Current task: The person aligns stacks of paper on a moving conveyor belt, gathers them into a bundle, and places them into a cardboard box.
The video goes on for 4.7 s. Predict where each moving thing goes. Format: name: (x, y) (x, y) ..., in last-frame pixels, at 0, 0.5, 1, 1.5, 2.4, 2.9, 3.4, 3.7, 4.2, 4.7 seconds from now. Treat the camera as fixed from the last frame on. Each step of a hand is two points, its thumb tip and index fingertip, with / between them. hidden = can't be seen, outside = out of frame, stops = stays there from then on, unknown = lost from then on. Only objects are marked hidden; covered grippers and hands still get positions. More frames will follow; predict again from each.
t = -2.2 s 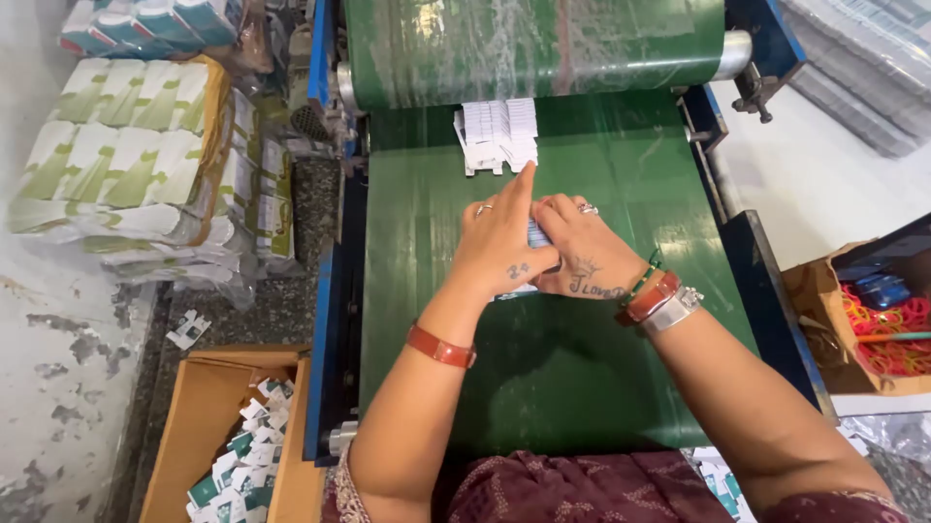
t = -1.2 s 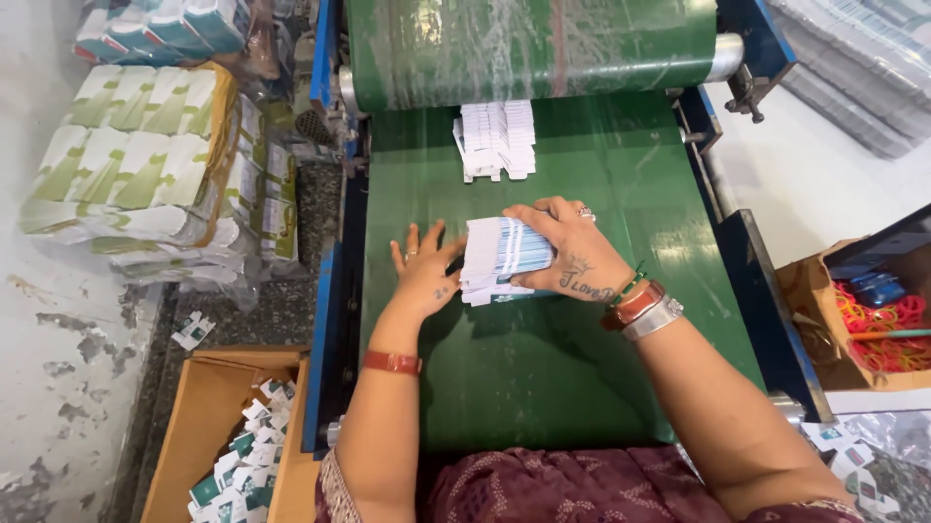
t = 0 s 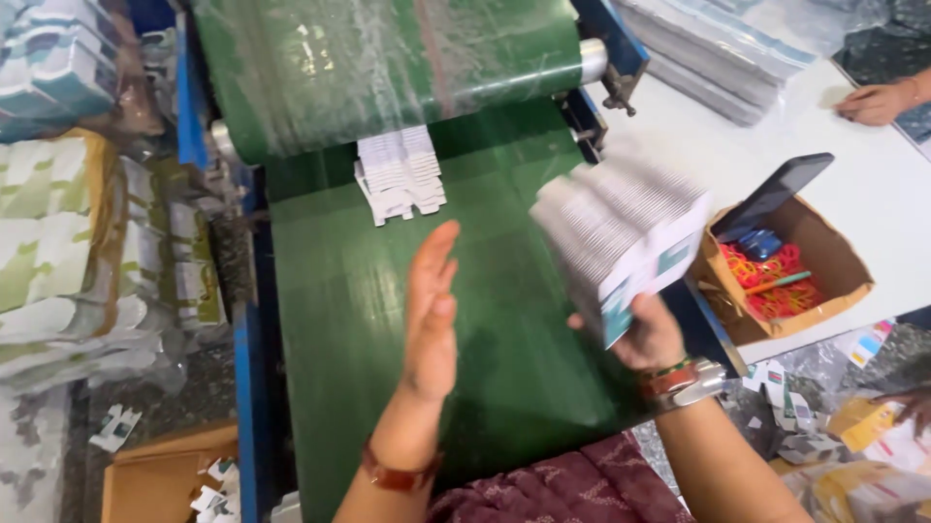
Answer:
stack of flat white and teal cartons: (623, 244) (729, 96) (648, 138) (648, 138) (648, 138) hidden hidden hidden hidden hidden
left hand: (441, 299)/(443, 230) (392, 356)/(384, 330) (424, 365)/(417, 340) (424, 376)/(416, 353) (427, 385)/(421, 360) outside outside (379, 469)/(390, 434) outside outside
right hand: (637, 303)/(607, 256) (709, 142)/(791, 111) (763, 262)/(760, 256) (741, 282)/(738, 275) (755, 263)/(762, 268) (775, 270)/(775, 265) stops

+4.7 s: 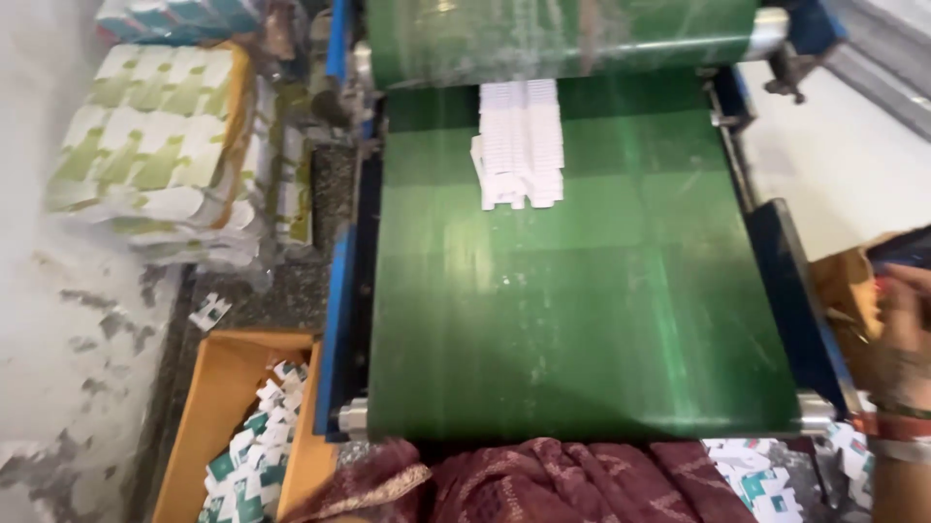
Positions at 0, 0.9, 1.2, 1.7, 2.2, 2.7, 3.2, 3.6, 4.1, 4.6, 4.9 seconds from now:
left hand: outside/(407, 501) (565, 325)/(559, 315) (519, 304)/(517, 299) (471, 205)/(462, 202) (498, 157)/(501, 151) (502, 172)/(482, 153) (506, 179)/(482, 155) (509, 180)/(483, 154) (508, 187)/(482, 158) stops
right hand: (897, 299)/(889, 288) (588, 331)/(578, 329) (615, 339)/(615, 366) (596, 187)/(589, 189) (553, 171)/(567, 158) (558, 168)/(563, 155) (558, 171)/(563, 158) (558, 174)/(565, 161) stops

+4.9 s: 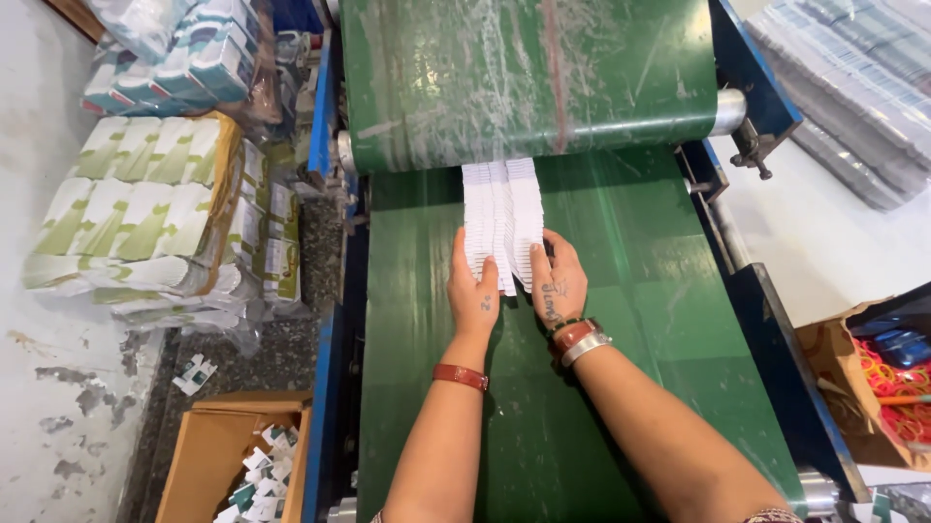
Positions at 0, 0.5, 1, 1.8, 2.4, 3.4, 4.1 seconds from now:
stack of flat white and teal cartons: (503, 224) (500, 228) (498, 229) (501, 232) (499, 231) (499, 241) (500, 243)
left hand: (489, 258)/(462, 228) (488, 263)/(458, 231) (489, 266)/(459, 233) (490, 271)/(461, 238) (488, 272)/(459, 240) (491, 282)/(461, 250) (492, 285)/(461, 252)
right hand: (535, 246)/(542, 232) (535, 251)/(544, 236) (534, 253)/(542, 237) (536, 257)/(543, 242) (534, 258)/(543, 244) (536, 269)/(546, 252) (538, 273)/(547, 256)

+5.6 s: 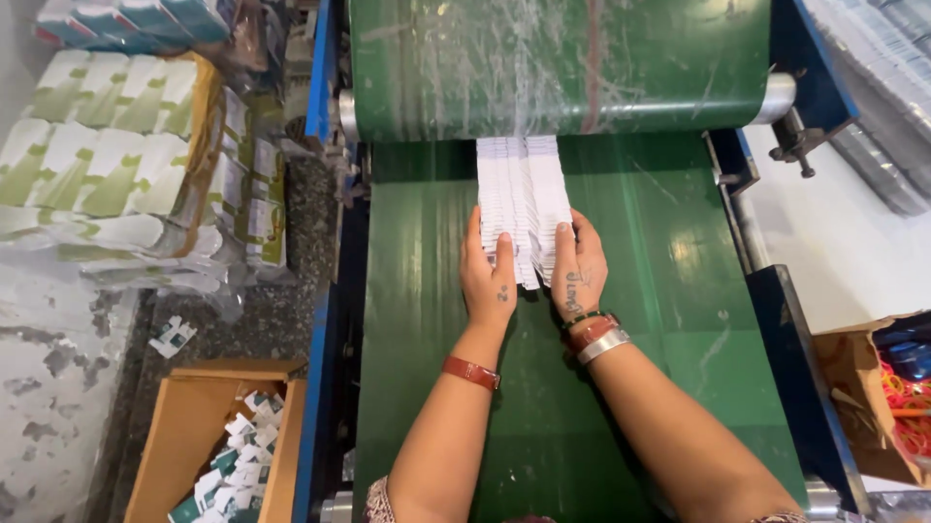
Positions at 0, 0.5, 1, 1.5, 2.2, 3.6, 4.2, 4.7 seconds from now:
left hand: (506, 236)/(478, 208) (505, 241)/(477, 212) (504, 244)/(475, 215) (503, 247)/(475, 219) (504, 252)/(475, 223) (501, 264)/(473, 232) stops
right hand: (565, 226)/(568, 213) (564, 230)/(567, 217) (561, 234)/(567, 220) (560, 237)/(566, 223) (561, 241)/(567, 227) (560, 251)/(562, 237) stops

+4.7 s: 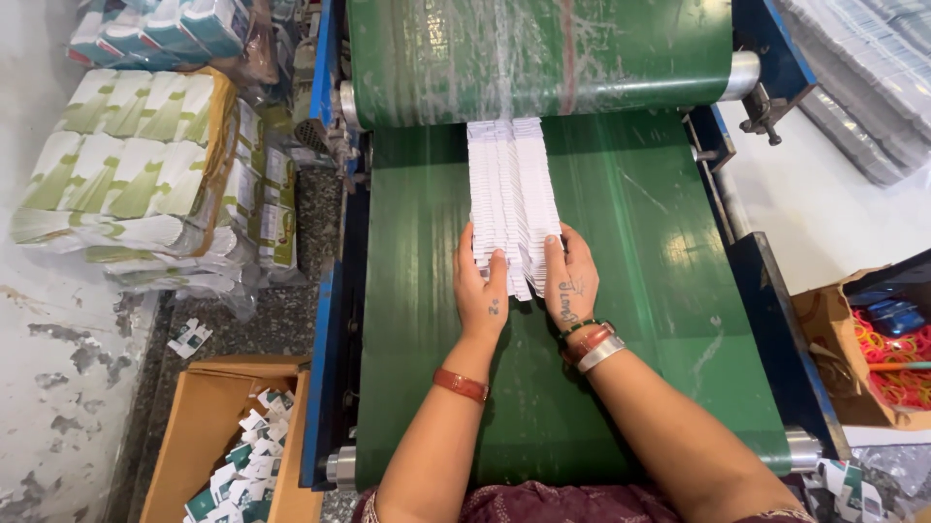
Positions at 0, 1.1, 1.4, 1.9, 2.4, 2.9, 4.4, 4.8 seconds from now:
stack of flat white and teal cartons: (512, 206) (521, 198) (521, 200) (541, 332) (584, 452) (564, 298) (568, 279) (567, 304)
left hand: (499, 252)/(471, 224) (482, 147)/(497, 155) (491, 158)/(495, 151) (499, 311)/(495, 290) (558, 507)/(515, 390) (556, 351)/(502, 249) (553, 308)/(576, 211) (560, 332)/(583, 255)
right hand: (551, 239)/(556, 225) (542, 135)/(524, 148) (543, 150)/(525, 159) (573, 319)/(566, 293) (599, 472)/(576, 411) (553, 351)/(557, 321) (576, 225)/(582, 181) (552, 248)/(550, 180)

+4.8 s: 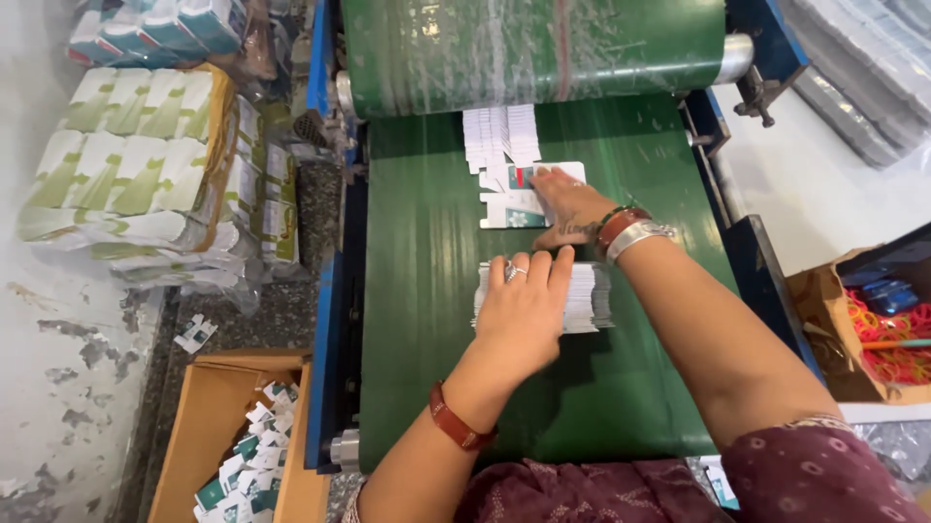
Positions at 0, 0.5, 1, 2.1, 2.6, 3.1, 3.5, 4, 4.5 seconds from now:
stack of flat white and teal cartons: (550, 296) (545, 299) (547, 295) (538, 285) (544, 288) (517, 297) (521, 299) (523, 300) (542, 312)
single flat white and teal carton: (527, 196) (518, 208) (509, 257) hidden hidden hidden hidden hidden hidden
left hand: (544, 325)/(564, 248) (544, 332)/(563, 249) (541, 323)/(562, 234) (552, 316)/(556, 211) (529, 276)/(537, 217) (446, 310)/(448, 279) (461, 292)/(466, 269) (398, 278)/(401, 238) (482, 286)/(499, 244)
right hand: (538, 243)/(535, 176) (533, 247)/(544, 185) (546, 244)/(542, 244) (557, 320)/(551, 232) (538, 319)/(528, 248) (534, 327)/(514, 249) (537, 333)/(517, 252) (574, 337)/(596, 213) (569, 369)/(555, 306)

